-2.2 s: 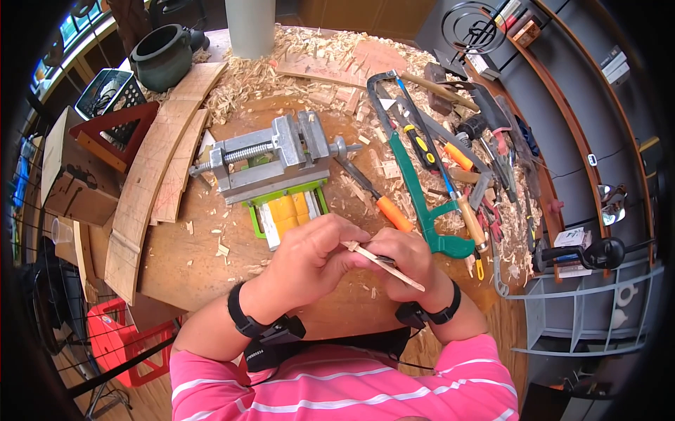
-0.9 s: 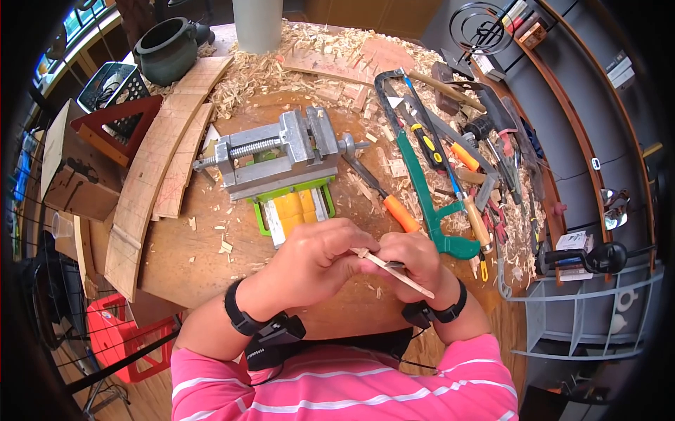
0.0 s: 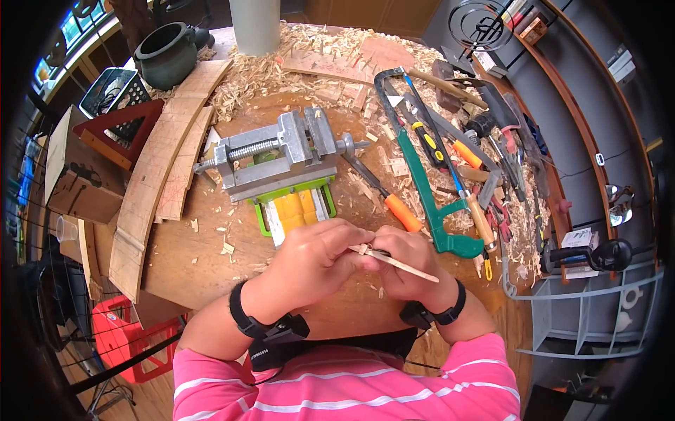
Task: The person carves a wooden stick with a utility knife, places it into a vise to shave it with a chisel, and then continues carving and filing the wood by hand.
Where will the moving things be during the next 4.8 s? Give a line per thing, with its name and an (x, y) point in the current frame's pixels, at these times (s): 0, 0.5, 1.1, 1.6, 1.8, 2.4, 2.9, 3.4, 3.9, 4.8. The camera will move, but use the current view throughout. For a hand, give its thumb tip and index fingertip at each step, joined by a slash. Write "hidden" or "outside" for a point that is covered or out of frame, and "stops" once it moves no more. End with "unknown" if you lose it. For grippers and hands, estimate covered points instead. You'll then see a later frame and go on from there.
small carved wooden stick: (394, 263) (394, 272) (395, 266) (396, 273) (395, 271) (394, 282) (398, 274) (393, 268) (390, 278) (390, 274)
yellow and black utility knife: (384, 255) (390, 266) (390, 258) (389, 266) (381, 260) (384, 267) (388, 255) (395, 261) (391, 270) (380, 265)
left hand: (371, 266)/(367, 239) (373, 273)/(370, 247) (372, 267)/(367, 244) (374, 275)/(369, 250) (372, 274)/(368, 249) (377, 281)/(368, 254) (380, 276)/(367, 250) (376, 270)/(375, 241) (380, 279)/(372, 252) (372, 274)/(364, 251)
right hand: (364, 261)/(369, 249) (374, 266)/(376, 257) (357, 265)/(370, 254) (371, 267)/(378, 261) (365, 266)/(373, 258) (362, 271)/(373, 262) (363, 266)/(371, 255) (377, 267)/(379, 256) (371, 273)/(376, 265) (366, 266)/(372, 260)

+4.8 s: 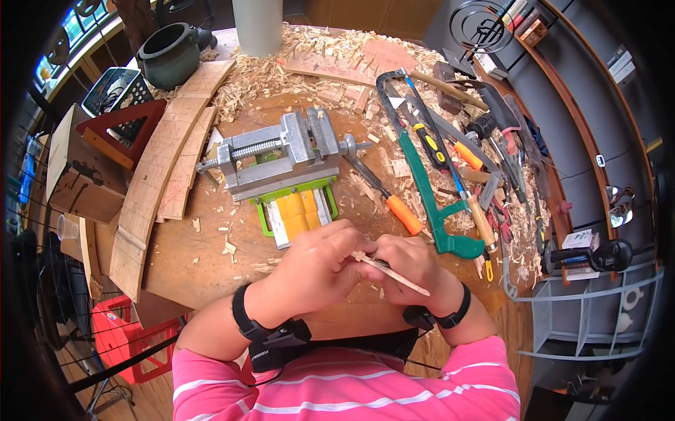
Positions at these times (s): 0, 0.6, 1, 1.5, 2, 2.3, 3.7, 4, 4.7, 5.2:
small carved wooden stick: (391, 274) (387, 277) (387, 274) (388, 277) (392, 275) (388, 280) (388, 281) (389, 282) (390, 267) (370, 229)
yellow and black utility knife: (382, 264) (388, 270) (385, 267) (388, 269) (382, 264) (385, 271) (376, 269) (386, 272) (379, 259) (411, 246)
left hand: (374, 274)/(366, 251) (376, 277)/(367, 254) (374, 278)/(362, 253) (378, 282)/(366, 255) (378, 281)/(357, 257) (377, 285)/(364, 257) (376, 286)/(358, 258) (377, 288)/(359, 259) (377, 276)/(352, 252) (360, 241)/(331, 227)
right hand: (367, 265)/(374, 259) (368, 274)/(377, 267) (368, 269)/(376, 263) (364, 273)/(376, 267) (363, 269)/(373, 262) (363, 273)/(377, 267) (365, 272)/(371, 264) (367, 279)/(373, 268) (362, 268)/(368, 260) (397, 245)/(394, 225)

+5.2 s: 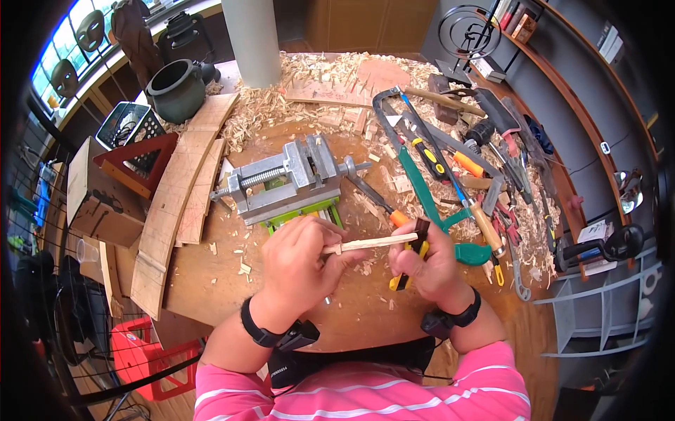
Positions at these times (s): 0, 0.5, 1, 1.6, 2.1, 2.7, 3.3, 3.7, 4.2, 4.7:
small carved wooden stick: (369, 243) (368, 237) (374, 238) (382, 224) (417, 222) (403, 214) (411, 213) (405, 212) (403, 205) (411, 208)
yellow and black utility knife: (409, 256) (422, 244) (424, 242) (443, 224) (429, 235) (417, 235) (415, 232) (410, 205) (396, 222) (415, 206)
left hand: (361, 255)/(332, 243) (359, 252)/(344, 229) (359, 254)/(357, 237) (385, 256)/(381, 229) (424, 242)/(414, 207) (403, 235)/(399, 204) (411, 237)/(407, 210) (407, 236)/(401, 209) (401, 233)/(394, 208) (407, 238)/(402, 213)
right hand: (395, 255)/(392, 238) (412, 235)/(409, 222) (415, 231)/(413, 221) (455, 199)/(436, 198) (436, 187)/(418, 204) (424, 194)/(405, 208) (419, 196)/(406, 214) (411, 204)/(404, 218) (400, 219)/(391, 224) (415, 205)/(409, 215)

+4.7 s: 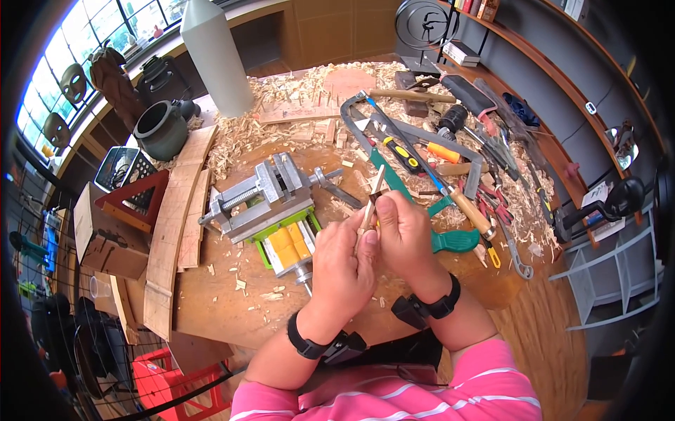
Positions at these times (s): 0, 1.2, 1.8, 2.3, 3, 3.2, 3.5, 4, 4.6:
small carved wooden stick: (371, 204) (365, 206) (370, 206) (370, 201) (371, 200) (379, 206) (374, 198) (361, 193) (361, 194)
yellow and black utility knife: (377, 202) (365, 210) (375, 214) (362, 213) (363, 214) (385, 194) (364, 214) (404, 215) (409, 195)
left hand: (372, 233)/(363, 210) (365, 236)/(358, 216) (374, 233)/(370, 210) (365, 221)/(368, 208) (365, 223)/(370, 203) (369, 227)/(376, 207) (363, 221)/(372, 205) (342, 213)/(365, 199) (354, 218)/(359, 204)
right hand: (375, 201)/(374, 211) (366, 211)/(370, 217) (376, 202)/(374, 221) (368, 214)/(368, 222) (369, 214)/(371, 220) (385, 198)/(386, 208) (369, 215)/(372, 220) (413, 178)/(392, 184) (411, 182)/(402, 184)

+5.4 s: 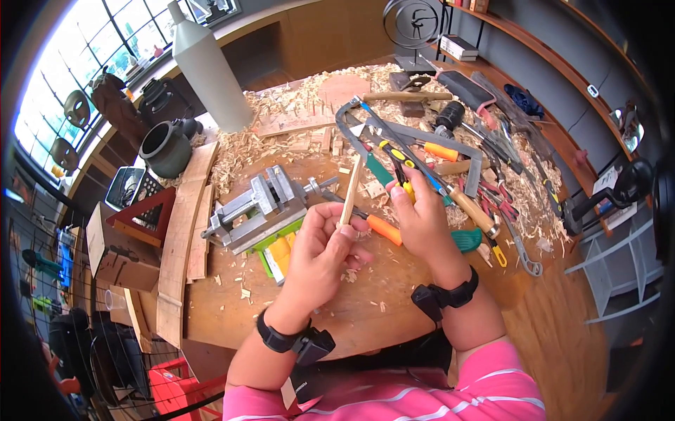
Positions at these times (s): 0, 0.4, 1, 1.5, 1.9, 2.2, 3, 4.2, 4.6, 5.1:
small carved wooden stick: (349, 200) (335, 203) (330, 206) (341, 212) (345, 222) (348, 223) (352, 224) (344, 224) (329, 218) (337, 223)
yellow and black utility knife: (405, 184) (396, 189) (368, 221) (351, 241) (348, 253) (349, 254) (354, 250) (410, 178) (347, 240) (350, 249)
left hand: (348, 225)/(347, 205) (345, 233)/(336, 203) (339, 238)/(330, 201) (346, 254)/(329, 210) (346, 268)/(329, 216) (341, 269)/(333, 220) (345, 260)/(344, 222) (339, 254)/(351, 224) (326, 247)/(335, 214) (330, 256)/(337, 216)
right hand: (395, 186)/(395, 171) (383, 190)/(387, 178) (353, 226)/(356, 207) (345, 247)/(336, 225) (340, 263)/(332, 232) (338, 264)/(334, 234) (342, 257)/(342, 232) (404, 187)/(404, 175) (334, 247)/(341, 224) (336, 256)/(344, 232)

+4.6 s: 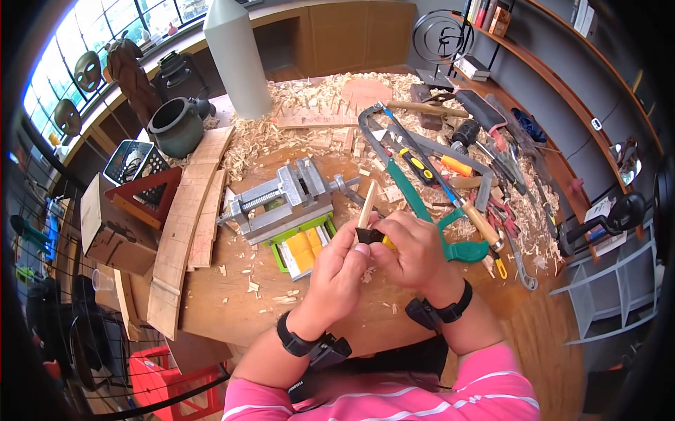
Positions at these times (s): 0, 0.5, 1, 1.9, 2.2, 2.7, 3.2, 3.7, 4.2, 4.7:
small carved wooden stick: (365, 216) (374, 222) (380, 226) (379, 220) (384, 221) (389, 225) (379, 218) (388, 222) (382, 222) (371, 213)
yellow and black utility knife: (382, 239) (385, 248) (391, 248) (437, 197) (416, 225) (400, 223) (386, 220) (396, 211) (389, 217) (372, 237)
left hand: (362, 244)/(370, 213) (365, 253)/(374, 215) (375, 251)/(380, 224) (383, 259)/(378, 216) (389, 259)/(381, 217) (390, 261)/(381, 218) (383, 256)/(374, 217) (387, 259)/(383, 219) (385, 258)/(377, 220) (371, 247)/(368, 212)
right hand: (368, 244)/(376, 223) (371, 254)/(379, 231) (378, 251)/(388, 233) (425, 194)/(421, 189) (424, 210)/(401, 208) (401, 211)/(391, 220) (386, 226)/(383, 216) (397, 215)/(393, 209) (391, 221)/(389, 207) (378, 239)/(375, 219)

